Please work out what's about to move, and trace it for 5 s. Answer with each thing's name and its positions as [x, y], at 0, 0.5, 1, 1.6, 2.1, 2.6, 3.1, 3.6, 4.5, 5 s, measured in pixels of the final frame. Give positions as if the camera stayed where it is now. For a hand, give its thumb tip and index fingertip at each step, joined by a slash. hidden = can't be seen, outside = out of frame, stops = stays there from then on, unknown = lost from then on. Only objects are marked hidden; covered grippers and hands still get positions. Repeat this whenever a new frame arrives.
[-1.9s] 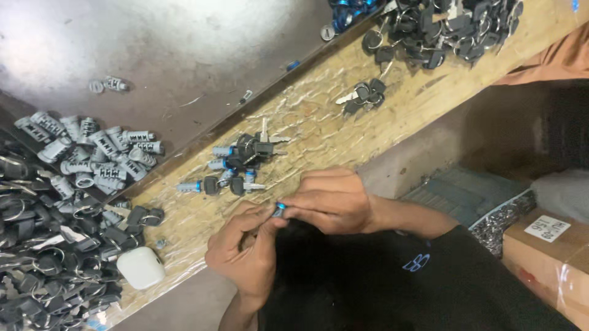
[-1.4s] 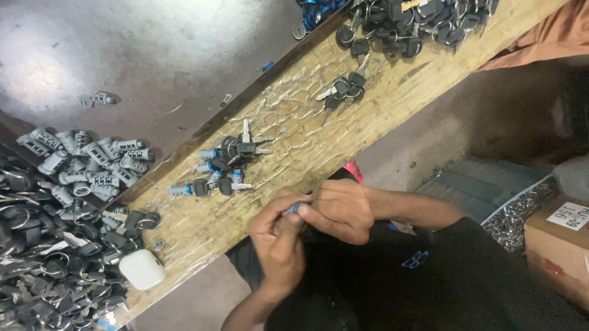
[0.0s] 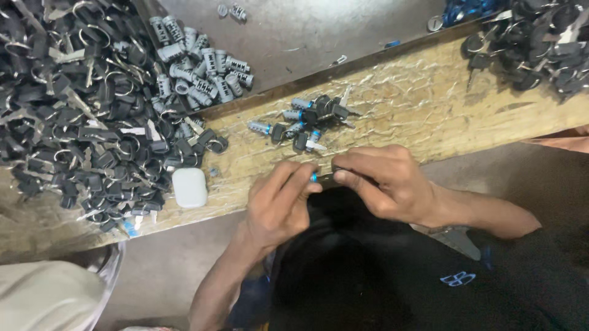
grey lock cylinder with blue cap: [312, 177] [332, 120] [340, 97] stops
bunch of black-headed keys: [338, 171] [383, 105] [365, 81] stops
left hand: [310, 180]/[310, 165] [343, 136]/[348, 109] [279, 148]/[275, 141] [325, 160]/[334, 167] [289, 143]/[289, 139] [284, 146]/[287, 146] [288, 146]/[291, 145] [323, 155]/[327, 156] [322, 146]/[322, 152] [295, 140]/[295, 143]
right hand: [341, 179]/[339, 167] [392, 106]/[391, 88] outside [346, 135]/[323, 128] outside outside [362, 46]/[359, 38] [347, 153]/[342, 150] [340, 143]/[337, 146] outside

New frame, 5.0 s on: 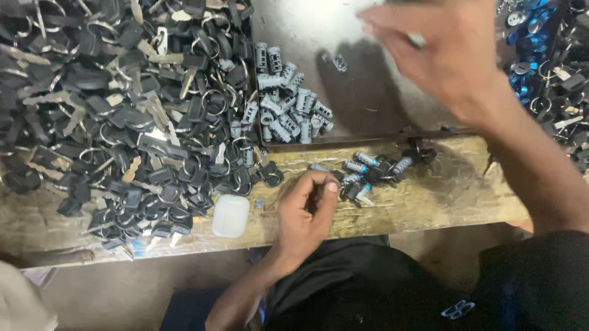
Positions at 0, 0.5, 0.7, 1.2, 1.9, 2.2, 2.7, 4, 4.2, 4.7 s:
grey slotted lock cylinder: hidden hidden hidden hidden [310, 133] [312, 137] [388, 147] [366, 225] [363, 222] [357, 221]
left hand: [338, 187]/[336, 188] [334, 184]/[330, 185] [332, 186]/[336, 187] [346, 205]/[352, 200] [336, 196]/[340, 192] [326, 191]/[326, 191] [334, 188]/[339, 193] [373, 226]/[368, 232] [372, 225]/[364, 230] [367, 228]/[361, 230]
right hand: [387, 47]/[378, 37] [369, 11]/[378, 13] [351, 156]/[359, 149] [365, 206]/[376, 206] [350, 205]/[344, 191] [327, 148]/[317, 121] [384, 160]/[394, 144] [384, 226]/[373, 217] [382, 224]/[370, 214] [377, 222]/[366, 215]

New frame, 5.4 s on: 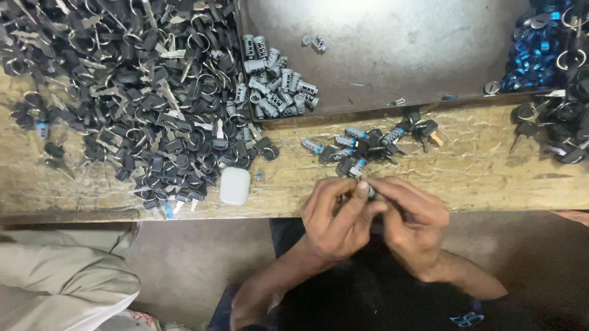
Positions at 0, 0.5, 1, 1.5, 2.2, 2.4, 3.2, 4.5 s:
grey lock cylinder with blue cap: [394, 134] [394, 134] [394, 134] [394, 134] [394, 134] [394, 134] [401, 144] [380, 179]
bunch of black-headed keys: [419, 127] [419, 127] [419, 127] [419, 127] [419, 127] [419, 127] [441, 141] [417, 205]
grey slotted lock cylinder: [369, 191] [340, 163] [333, 172] [327, 174] [382, 204] [367, 233] [353, 202] hidden
shiny blue cap: hidden hidden [427, 47] [423, 49] [390, 200] [372, 226] [357, 199] hidden
left hand: [373, 197]/[362, 183] [333, 163]/[334, 158] [330, 168]/[328, 158] [323, 171]/[322, 161] [381, 204]/[380, 197] [370, 223]/[368, 215] [358, 197]/[359, 188] [402, 207]/[384, 203]
right hand: [379, 193]/[372, 179] [528, 61]/[529, 49] [442, 46]/[445, 33] [426, 59]/[433, 39] [395, 204]/[403, 192] [374, 247]/[383, 214] [445, 157]/[454, 147] [430, 216]/[429, 199]

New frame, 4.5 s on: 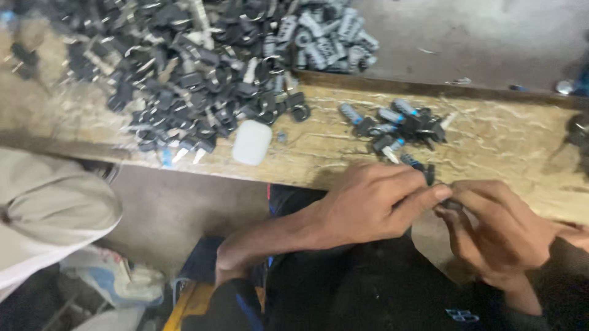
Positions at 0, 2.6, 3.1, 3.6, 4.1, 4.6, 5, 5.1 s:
grey lock cylinder with blue cap: [412, 163] [430, 158] stops
bunch of black-headed keys: [445, 198] [402, 148] stops
left hand: [441, 199]/[415, 190] [400, 162]/[403, 163] [375, 151]/[380, 152] [382, 161]/[386, 156] [374, 157]/[377, 153] [362, 145]/[366, 147] [402, 170]/[400, 163] [398, 172]/[395, 166]
right hand: [453, 211]/[459, 194] outside [576, 11]/[579, 21] unknown

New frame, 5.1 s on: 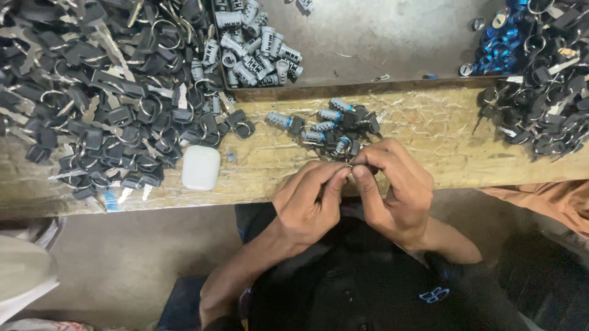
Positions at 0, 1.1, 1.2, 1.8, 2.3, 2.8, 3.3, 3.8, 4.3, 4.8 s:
grey slotted lock cylinder: hidden hidden hidden hidden hidden hidden hidden hidden [298, 51] [364, 186]
left hand: [344, 169]/[340, 164] [304, 146]/[302, 144] [305, 144]/[305, 143] [292, 123]/[295, 125] [319, 136]/[329, 135] [352, 135]/[360, 135] [375, 159]/[379, 158] [309, 167]/[316, 165] [284, 168]/[292, 172] [343, 180]/[349, 191]
right hand: [356, 164]/[361, 159] outside outside outside [337, 147]/[349, 136] [378, 147]/[398, 145] [405, 161]/[417, 147] [326, 168]/[323, 154] [303, 61]/[305, 37] [370, 189]/[374, 172]

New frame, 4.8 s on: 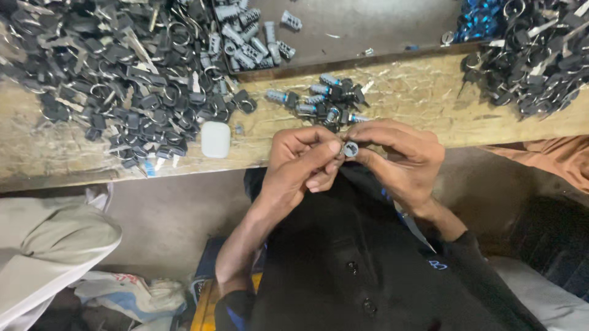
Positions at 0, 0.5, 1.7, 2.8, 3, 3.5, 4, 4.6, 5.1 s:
grey slotted lock cylinder: [350, 149] [354, 164] [309, 133] [340, 182] [334, 194] [319, 161] [332, 150] [335, 169] hidden
shiny blue cap: hidden hidden hidden [349, 169] [338, 187] [322, 158] [334, 148] [339, 168] [361, 159]
black keys on ring with blue-capped cylinder: hidden hidden hidden hidden hidden hidden [422, 94] [366, 160] [373, 150]
left hand: [330, 145]/[337, 153] [345, 160]/[345, 163] [302, 132]/[301, 127] [338, 177]/[335, 172] [335, 184]/[328, 173] [323, 156]/[325, 150] [337, 151]/[338, 144] [344, 170]/[343, 160] [362, 163]/[365, 153]
right hand: [355, 152]/[358, 137] [368, 162]/[354, 153] unknown

